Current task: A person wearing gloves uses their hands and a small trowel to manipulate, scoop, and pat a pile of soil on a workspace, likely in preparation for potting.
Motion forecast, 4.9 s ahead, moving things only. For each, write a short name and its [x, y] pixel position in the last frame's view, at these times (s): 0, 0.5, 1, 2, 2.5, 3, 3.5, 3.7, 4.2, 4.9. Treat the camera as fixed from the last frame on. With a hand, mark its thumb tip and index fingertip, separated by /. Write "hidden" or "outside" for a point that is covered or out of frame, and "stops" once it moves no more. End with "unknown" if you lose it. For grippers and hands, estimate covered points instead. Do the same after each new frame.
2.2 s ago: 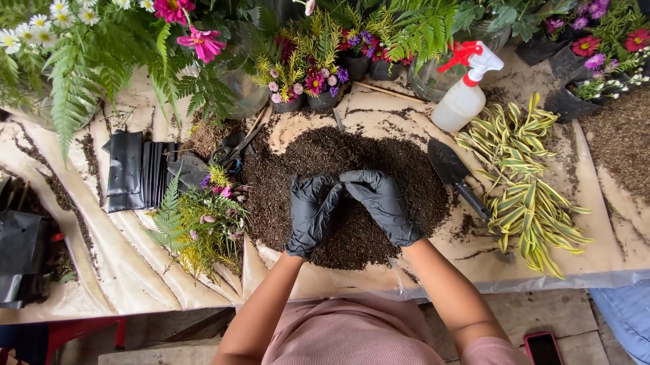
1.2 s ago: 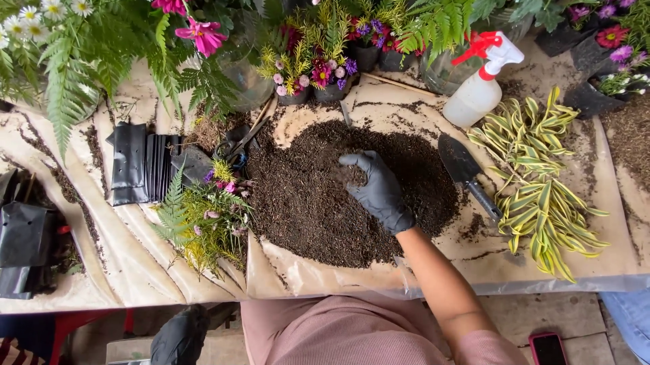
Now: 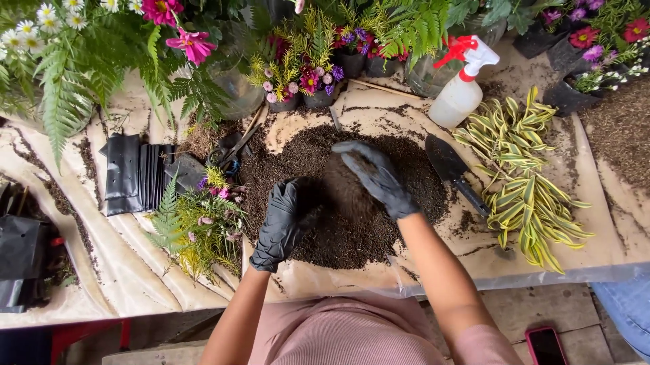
left hand: [317, 213]/[307, 176] [310, 223]/[296, 193] [322, 217]/[294, 188] [312, 194]/[299, 163] [365, 181]/[357, 154] [309, 192]/[304, 170] [307, 191]/[301, 167] [310, 191]/[300, 167] [348, 168]/[339, 149] [311, 181]/[299, 157]
right hand: [336, 166]/[329, 154] [371, 191]/[367, 169] [379, 176]/[384, 161] [402, 183]/[402, 165] [374, 168]/[369, 152] [307, 197]/[302, 175] [346, 202]/[336, 183] [374, 187]/[371, 174] [375, 195]/[390, 164] [326, 140]/[326, 133]

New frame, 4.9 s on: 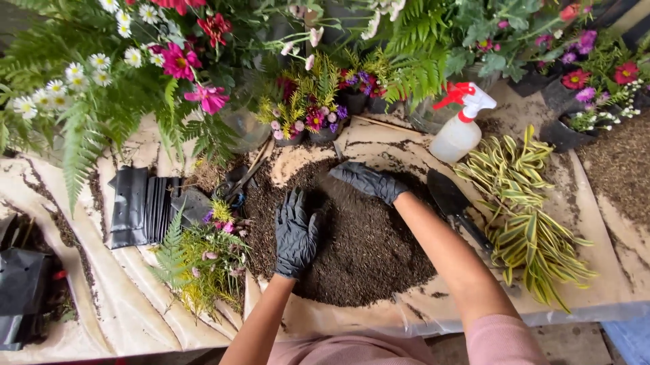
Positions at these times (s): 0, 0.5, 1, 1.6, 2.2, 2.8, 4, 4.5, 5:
small black trowel: [456, 208] [456, 208] [456, 208] [456, 208] [456, 208] [456, 208] [456, 208] [439, 189] [435, 186]
left hand: [315, 214]/[303, 190] [312, 214]/[297, 188] [312, 216]/[303, 190] [309, 214]/[295, 188] [315, 214]/[307, 190] [338, 227]/[333, 207] [330, 257]/[305, 225] stops
right hand: [330, 174]/[330, 166] [314, 168]/[309, 175] [361, 171]/[348, 167] [304, 167]/[305, 165] [378, 182]/[366, 182] [354, 239]/[354, 208] [424, 229]/[421, 216] [407, 228]/[430, 210] [398, 185]/[394, 170]

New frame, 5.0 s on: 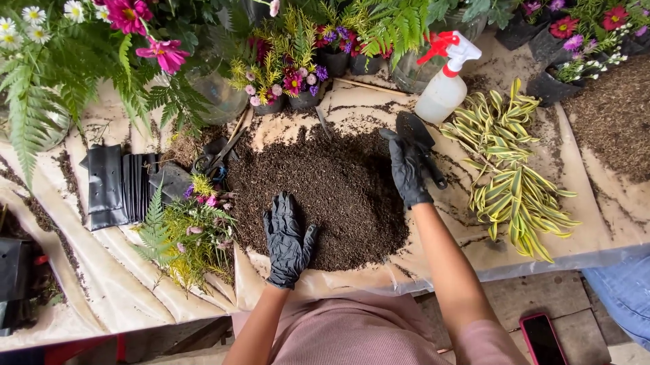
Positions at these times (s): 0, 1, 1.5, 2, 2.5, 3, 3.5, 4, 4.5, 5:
pile of dark potting soil: [319, 202] [321, 199] [331, 201] stops
left hand: [315, 226]/[290, 196] [313, 225]/[290, 196] [313, 226]/[289, 196] [313, 225]/[287, 196] [312, 226]/[289, 197] [313, 226]/[288, 197] [313, 226]/[289, 196] [312, 227]/[287, 197] [313, 224]/[286, 195] [327, 226]/[311, 169]
right hand: [382, 149]/[378, 134] [308, 191]/[305, 168] [360, 182]/[359, 158] [318, 216]/[317, 173] [343, 191]/[339, 176] [349, 232]/[353, 173] [366, 204]/[353, 183] [323, 178]/[325, 153] [308, 179]/[308, 154] [345, 234]/[324, 172]

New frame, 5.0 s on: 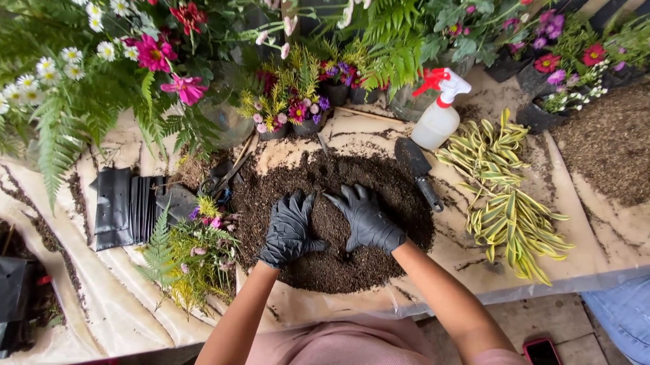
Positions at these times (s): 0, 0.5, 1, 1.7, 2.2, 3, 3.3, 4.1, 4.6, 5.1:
left hand: [329, 250]/[314, 194] [315, 224]/[310, 212] [327, 193]/[323, 195] [338, 235]/[311, 188] [335, 240]/[295, 186] [337, 242]/[306, 189] [324, 251]/[315, 196] [312, 205]/[307, 183] [320, 273]/[306, 211] [302, 221]/[297, 211]
right hand: [347, 258]/[326, 196] [351, 235]/[337, 203] [345, 224]/[333, 194] [348, 235]/[343, 198] [311, 208]/[310, 192] [341, 186]/[339, 180] [327, 209]/[326, 195] [366, 187]/[344, 177] [371, 252]/[365, 201] [361, 205]/[358, 188]

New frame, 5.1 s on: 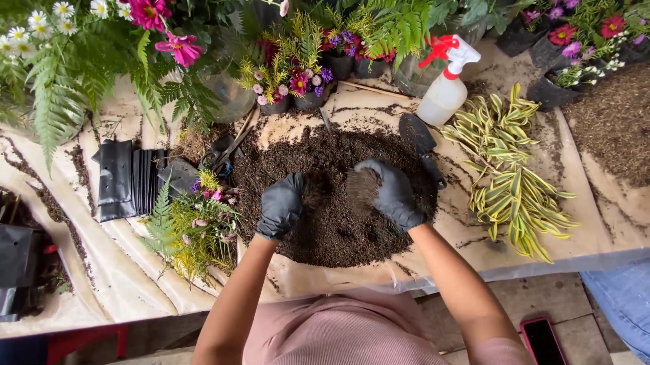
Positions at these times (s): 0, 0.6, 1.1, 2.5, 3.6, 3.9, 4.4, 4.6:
left hand: [303, 195]/[298, 186] [312, 155]/[296, 142] [328, 136]/[325, 139] [317, 184]/[309, 172] [310, 191]/[304, 167] [310, 191]/[303, 168] [308, 189]/[303, 167] [313, 193]/[302, 168]
right hand: [362, 178]/[359, 161] [360, 159]/[357, 142] [351, 144]/[340, 131] [334, 180]/[333, 154] [339, 154]/[339, 150] [328, 208]/[334, 176] [337, 186]/[342, 160] [345, 178]/[342, 155]

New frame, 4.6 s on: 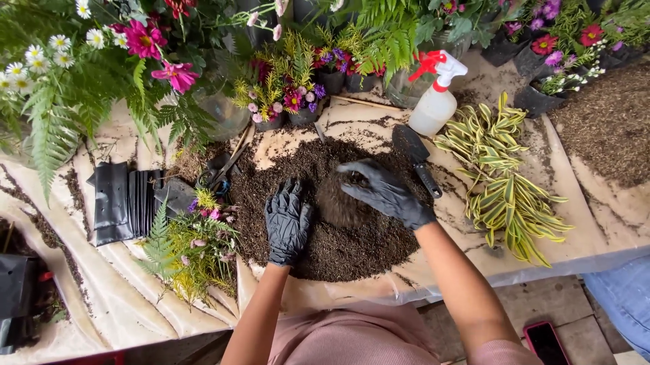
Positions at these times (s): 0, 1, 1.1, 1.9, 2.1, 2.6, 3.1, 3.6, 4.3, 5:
left hand: [312, 205]/[300, 180] [313, 206]/[304, 180] [312, 204]/[304, 180] [311, 206]/[304, 181] [312, 205]/[304, 181] [302, 200]/[299, 177] [329, 213]/[319, 191] [307, 210]/[302, 191] [317, 190]/[314, 175] [317, 197]/[307, 189]
right hand: [344, 190]/[340, 167] [357, 196]/[355, 177] [355, 211]/[350, 195] [323, 218]/[321, 183] [336, 209]/[333, 190] [333, 193]/[325, 176] [346, 176]/[341, 167] [332, 190]/[338, 188] [320, 196]/[318, 181] [328, 201]/[338, 190]

